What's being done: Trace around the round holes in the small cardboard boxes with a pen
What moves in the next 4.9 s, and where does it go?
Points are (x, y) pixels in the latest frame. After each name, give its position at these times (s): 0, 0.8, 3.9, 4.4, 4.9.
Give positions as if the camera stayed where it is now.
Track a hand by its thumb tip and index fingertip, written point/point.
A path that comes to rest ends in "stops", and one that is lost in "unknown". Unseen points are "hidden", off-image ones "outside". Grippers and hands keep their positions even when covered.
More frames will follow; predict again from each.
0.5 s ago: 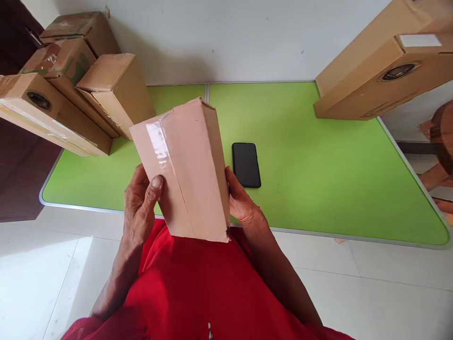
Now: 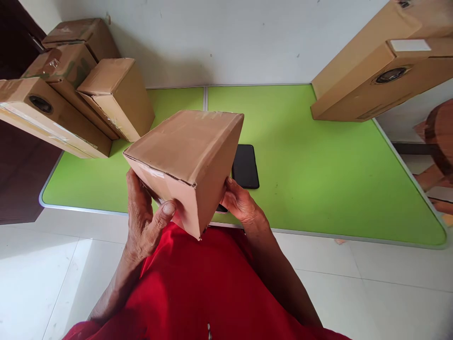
small cardboard box with a corner hole: (188, 168) (184, 166) (138, 183) (147, 170) (161, 171)
left hand: (168, 204)/(154, 168) (133, 184)/(160, 185) (71, 180)/(120, 163) unknown
right hand: (224, 175)/(213, 179) (222, 179)/(209, 171) (183, 239)/(206, 149) (216, 157)/(202, 171) (198, 180)/(178, 165)

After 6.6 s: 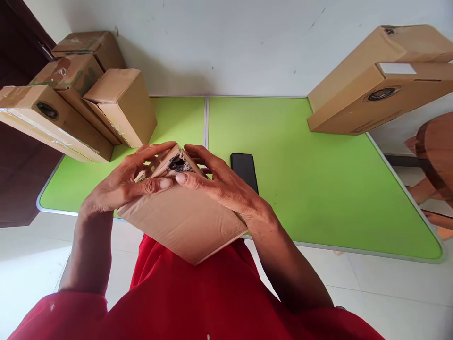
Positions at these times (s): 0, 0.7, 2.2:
left hand: (176, 182)/(181, 147) (179, 187)/(181, 154) (177, 188)/(175, 156)
right hand: (174, 176)/(176, 150) (173, 202)/(169, 152) (170, 202)/(174, 154)

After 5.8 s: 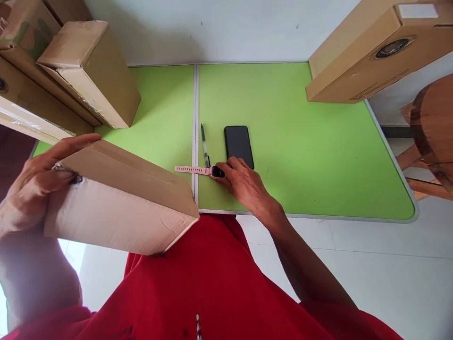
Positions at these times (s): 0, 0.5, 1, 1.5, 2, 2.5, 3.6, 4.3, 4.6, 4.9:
small cardboard box with a corner hole: (122, 200) (139, 197) (145, 200) (152, 203) (152, 202) (153, 204) (152, 204) (152, 204) (153, 205) (157, 206)
grey and clear pen: (205, 146) (205, 146) (203, 137) (248, 147) (215, 130) (189, 161) (173, 155) hidden hidden hidden
left hand: (77, 167)/(97, 139) (117, 159)/(130, 140) unknown
right hand: (217, 175)/(217, 170) (216, 178)/(215, 169) (207, 141)/(205, 143) (238, 128)/(227, 130) (218, 132)/(200, 152) (178, 172)/(182, 167) (182, 162)/(180, 170) (196, 153)/(193, 162) (200, 153)/(194, 160) (190, 171)/(166, 157)

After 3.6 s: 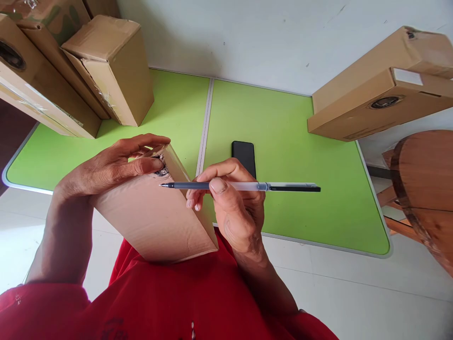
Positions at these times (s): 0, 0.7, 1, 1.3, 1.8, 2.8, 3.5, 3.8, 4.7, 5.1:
small cardboard box with a corner hole: (157, 210) (157, 209) (159, 211) (162, 212) (167, 215) (161, 210) (159, 203) stops
grey and clear pen: hidden hidden hidden hidden hidden (231, 174) (196, 155) stops
black smartphone: (243, 159) (243, 159) (243, 159) (243, 159) (243, 159) (243, 159) (243, 159) (243, 159) (270, 166) hidden
left hand: (167, 163)/(168, 145) (165, 164)/(167, 146) (157, 147)/(171, 148) (163, 146)/(177, 149) (177, 161)/(193, 159) (169, 158)/(179, 148) (150, 187)/(171, 142) (155, 183)/(173, 142) (157, 174)/(168, 145) (163, 170)/(171, 147)
right hand: (208, 177)/(201, 183) (223, 170)/(216, 178) (227, 172)/(219, 177) (218, 188)/(198, 172) (196, 186)/(188, 180) (216, 159)/(202, 153) (193, 155)/(179, 153) (232, 163)/(245, 155) (240, 167)/(250, 165) (282, 167)/(281, 162)

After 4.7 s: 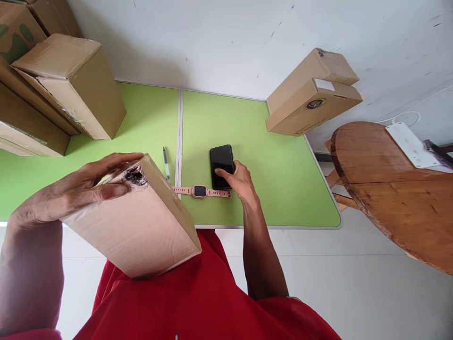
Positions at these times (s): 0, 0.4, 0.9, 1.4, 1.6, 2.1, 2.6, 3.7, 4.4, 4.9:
small cardboard box with a corner hole: (136, 219) (138, 219) (139, 220) (145, 222) (142, 223) (122, 227) (119, 231) (124, 229) (126, 227) (127, 226)
black smartphone: (222, 167) (251, 155) (243, 162) hidden hidden hidden hidden (163, 210) (171, 210) (176, 209)
left hand: (131, 187)/(141, 157) (136, 182)/(145, 158) (137, 183)/(145, 158) (146, 182)/(155, 159) (146, 179)/(155, 159) (147, 179)/(158, 169) (139, 184)/(152, 178) (142, 181)/(147, 182) (138, 174)/(149, 159) (140, 174)/(149, 162)
right hand: (215, 169)/(224, 167) (246, 166)/(245, 161) (234, 177)/(230, 157) (234, 206)/(209, 182) (239, 187)/(191, 202) (207, 191)/(168, 209) (196, 181)/(152, 204) (197, 182)/(158, 189) (193, 181)/(152, 188) (210, 176)/(161, 185)

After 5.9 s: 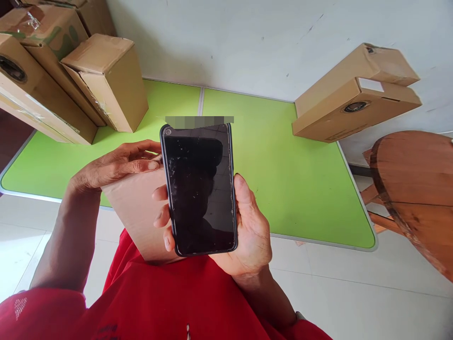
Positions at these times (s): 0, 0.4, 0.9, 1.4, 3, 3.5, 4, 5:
small cardboard box with a corner hole: (142, 212) (142, 212) (140, 214) (138, 216) (158, 210) (177, 177) (200, 138) (374, 165)
black smartphone: (199, 191) (203, 192) (182, 196) (194, 194) (239, 168) (237, 168) (239, 167) (241, 165)

